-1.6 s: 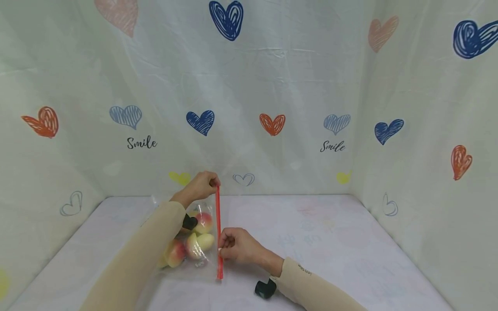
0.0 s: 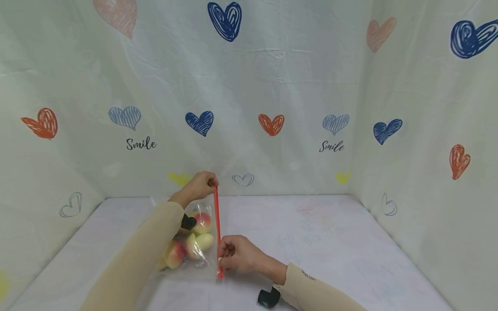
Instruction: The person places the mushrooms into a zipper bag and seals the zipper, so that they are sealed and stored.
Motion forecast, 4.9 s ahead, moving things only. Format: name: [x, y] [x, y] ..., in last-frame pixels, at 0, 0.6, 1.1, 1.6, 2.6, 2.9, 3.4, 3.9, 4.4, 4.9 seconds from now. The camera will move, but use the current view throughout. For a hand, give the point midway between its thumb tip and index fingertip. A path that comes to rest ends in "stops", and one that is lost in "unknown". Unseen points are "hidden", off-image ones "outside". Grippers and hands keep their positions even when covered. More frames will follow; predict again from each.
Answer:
left hand: [212, 189] [211, 190] [211, 189] [210, 189] [212, 189] [212, 188] [214, 191] [211, 195] [202, 203] [188, 209]
right hand: [217, 265] [217, 269] [218, 271] [218, 273] [217, 265] [218, 254] [218, 242] [218, 237] [218, 232] [218, 229]

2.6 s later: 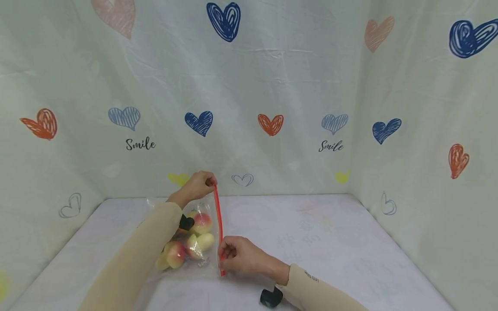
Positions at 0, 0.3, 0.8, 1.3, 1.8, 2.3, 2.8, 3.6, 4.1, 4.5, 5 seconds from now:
clear zipper bag of mushrooms: [187, 241] [187, 241] [187, 240] [187, 239] [186, 238] [186, 237] [185, 237] [185, 237] [186, 237] [190, 236] [198, 236]
left hand: [211, 189] [212, 188] [213, 191] [211, 195] [202, 203] [188, 209] [171, 219] [157, 226] [159, 227] [164, 227] [172, 227]
right hand: [217, 265] [217, 253] [217, 241] [218, 237] [218, 232] [218, 228] [217, 227] [216, 227] [218, 227] [222, 227] [228, 226]

